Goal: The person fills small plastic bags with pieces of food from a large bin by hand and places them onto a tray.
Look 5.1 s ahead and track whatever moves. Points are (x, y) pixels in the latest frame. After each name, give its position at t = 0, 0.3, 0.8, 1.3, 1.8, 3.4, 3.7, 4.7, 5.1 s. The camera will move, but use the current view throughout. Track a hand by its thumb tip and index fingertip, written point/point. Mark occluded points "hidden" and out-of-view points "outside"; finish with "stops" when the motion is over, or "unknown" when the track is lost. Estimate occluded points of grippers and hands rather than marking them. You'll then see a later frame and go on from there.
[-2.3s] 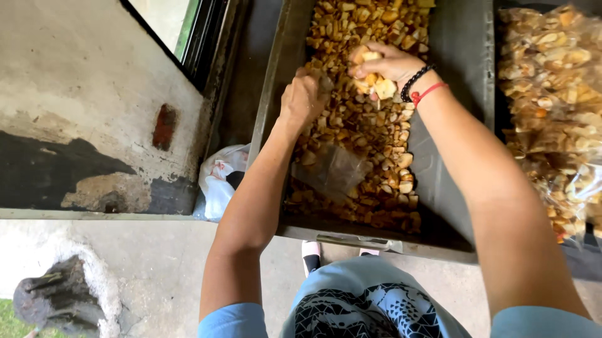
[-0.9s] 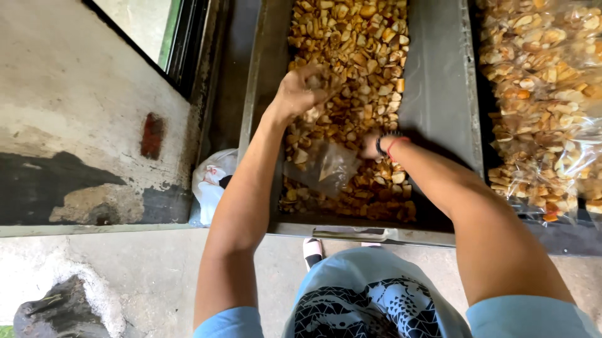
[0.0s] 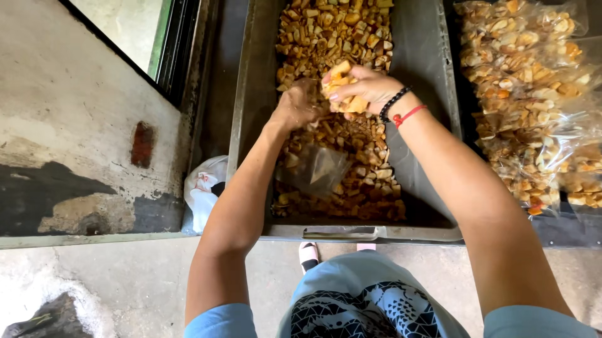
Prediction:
small clear plastic bag: (314, 105) (317, 109) (313, 108) (315, 65) (323, 71) (575, 137) hidden hidden hidden
small clear plastic bag: hidden hidden hidden hidden hidden hidden hidden (318, 101) (313, 79)
handful of golden food pieces: (342, 88) (343, 103) hidden hidden hidden hidden hidden hidden hidden
left hand: (320, 111)/(314, 84) (326, 115)/(320, 88) (299, 97)/(311, 67) (328, 100)/(318, 70) (325, 111)/(321, 74) (297, 87)/(284, 59) (287, 77)/(272, 52) (297, 89)/(297, 75) (283, 68)/(285, 67)
right hand: (332, 98)/(325, 84) (328, 91)/(327, 76) (335, 94)/(326, 92) (331, 65)/(333, 58) (351, 56)/(343, 48) (547, 96)/(555, 103) (480, 52)/(487, 52) (322, 76)/(325, 79) (347, 58)/(349, 65)

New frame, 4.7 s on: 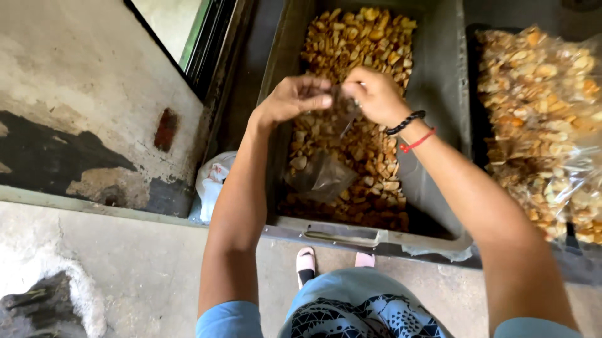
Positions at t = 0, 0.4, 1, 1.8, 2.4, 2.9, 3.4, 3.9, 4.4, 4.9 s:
small clear plastic bag: (342, 111) (339, 89) (336, 83) (308, 63) (322, 83) (325, 101) (329, 114) (328, 118) (332, 122) (322, 128)
handful of golden food pieces: hidden hidden hidden hidden hidden (367, 116) (355, 110) (351, 122) (357, 115) hidden
left hand: (325, 97)/(324, 84) (312, 76)/(314, 75) (330, 61)/(331, 61) (298, 88)/(308, 71) (306, 103)/(312, 89) (322, 114)/(314, 106) (335, 123)/(335, 97) (338, 128)/(338, 94) (341, 128)/(334, 110) (336, 121)/(326, 108)
right hand: (348, 88)/(351, 91) (374, 74)/(375, 80) (363, 65)/(362, 65) (344, 111)/(349, 86) (349, 124)/(354, 105) (358, 119)/(359, 104) (341, 108)/(335, 93) (335, 108)/(331, 110) (342, 80)/(336, 93) (339, 112)/(330, 98)

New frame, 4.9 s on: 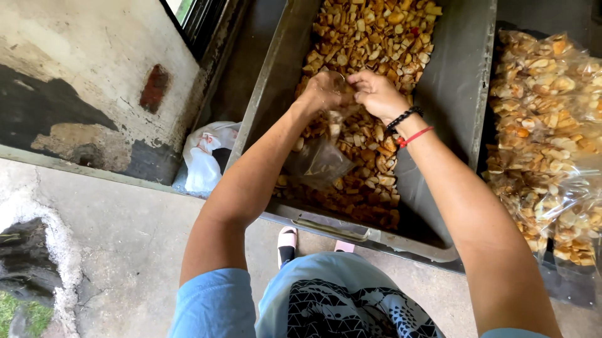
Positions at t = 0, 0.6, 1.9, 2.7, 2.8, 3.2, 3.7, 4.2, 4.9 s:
small clear plastic bag: (335, 111) (343, 95) (363, 103) (375, 95) (403, 81) (423, 72) (400, 60) (389, 50) (511, 107)
left hand: (351, 105)/(343, 89) (343, 91)/(351, 65) (346, 118)/(350, 81) (334, 36)/(326, 9) (351, 68)/(337, 21) (383, 103)/(378, 48) (373, 90)/(368, 36) (365, 79)/(355, 33) (377, 115)/(389, 56)
right hand: (355, 96)/(348, 79) (356, 160)/(361, 140) (355, 94)/(352, 77) (366, 57)/(371, 60) (375, 47)/(376, 48) (406, 29)/(397, 39) (395, 45)/(395, 36) (395, 46)/outside (447, 67)/(449, 74)

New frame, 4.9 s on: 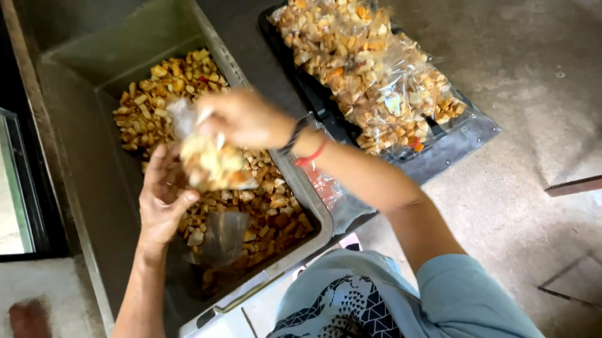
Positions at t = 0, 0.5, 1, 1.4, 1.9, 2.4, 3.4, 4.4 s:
small clear plastic bag: (209, 155) (386, 122) (361, 128) (352, 122) (341, 159) stops
stack of empty clear plastic bags: (220, 238) (220, 238) (220, 238) (220, 238) (220, 238) (220, 238) (231, 245) (227, 244)
left hand: (195, 192)/(164, 145) (185, 180)/(164, 150) (193, 179)/(176, 150) (191, 181)/(173, 153) (176, 159)/(150, 137) (148, 173)/(118, 154) (169, 174)/(145, 157) (162, 172)/(140, 156)
right hand: (196, 125)/(203, 127) (391, 104)/(393, 108) (369, 121)/(372, 121) (344, 138)/(341, 128) (353, 97)/(354, 91) (236, 201)/(238, 196) (231, 215)/(216, 214) (205, 204)/(208, 207)

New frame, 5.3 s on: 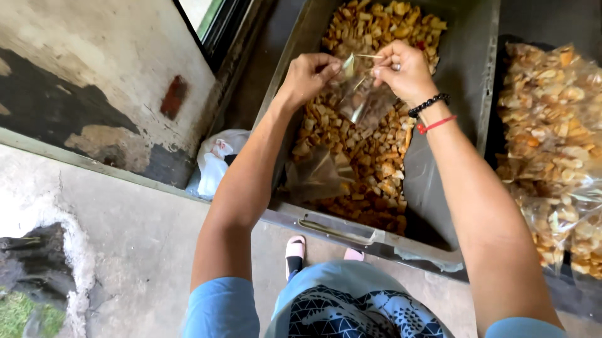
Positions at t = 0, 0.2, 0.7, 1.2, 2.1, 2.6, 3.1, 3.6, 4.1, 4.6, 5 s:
small clear plastic bag: (361, 90) (355, 74) (349, 63) (331, 41) (341, 61) (347, 93) (348, 92) (345, 91) (332, 104) (328, 111) (339, 110)
handful of golden food pieces: hidden hidden hidden hidden (381, 85) (368, 90) (359, 88) hidden hidden hidden hidden
left hand: (339, 65)/(340, 64) (348, 56)/(341, 62) (337, 38)/(335, 41) (323, 48)/(329, 41) (331, 76)/(333, 59) (356, 96)/(359, 70) (355, 98)/(353, 72) (351, 95)/(341, 76) (338, 91)/(336, 79) (321, 99)/(321, 88) (347, 104)/(336, 96)
right hand: (377, 68)/(378, 61) (377, 52)/(390, 42) (365, 50)/(362, 40) (340, 111)/(343, 96) (370, 85)/(367, 75) (363, 82)/(361, 75) (366, 92)/(361, 69) (363, 88)/(356, 71) (357, 158)/(365, 148) (361, 143)/(360, 139) (354, 70)/(365, 54)

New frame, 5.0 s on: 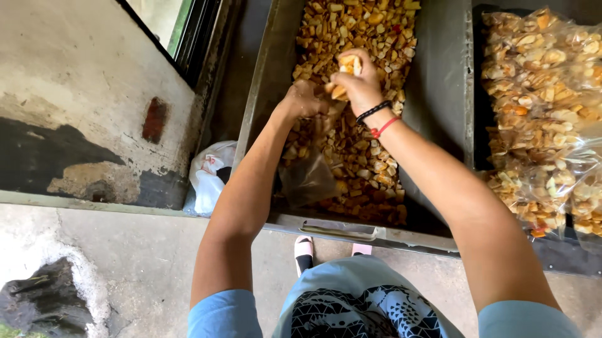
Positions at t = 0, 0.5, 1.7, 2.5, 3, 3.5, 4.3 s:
small clear plastic bag: (322, 116) (320, 108) (351, 52) (312, 32) (325, 39) (332, 46) (351, 82)
handful of golden food pieces: hidden hidden hidden hidden hidden (351, 122) (353, 56)
left hand: (329, 110)/(317, 103) (325, 102)/(326, 90) (351, 93)/(352, 73) (330, 67)/(316, 44) (338, 67)/(324, 44) (337, 80)/(324, 55) (350, 109)/(353, 92)
right hand: (330, 77)/(339, 60) (331, 87)/(324, 84) (366, 38)/(370, 33) (346, 171)/(345, 166) (357, 165)/(351, 157) (354, 124)/(353, 124) (359, 65)/(356, 58)

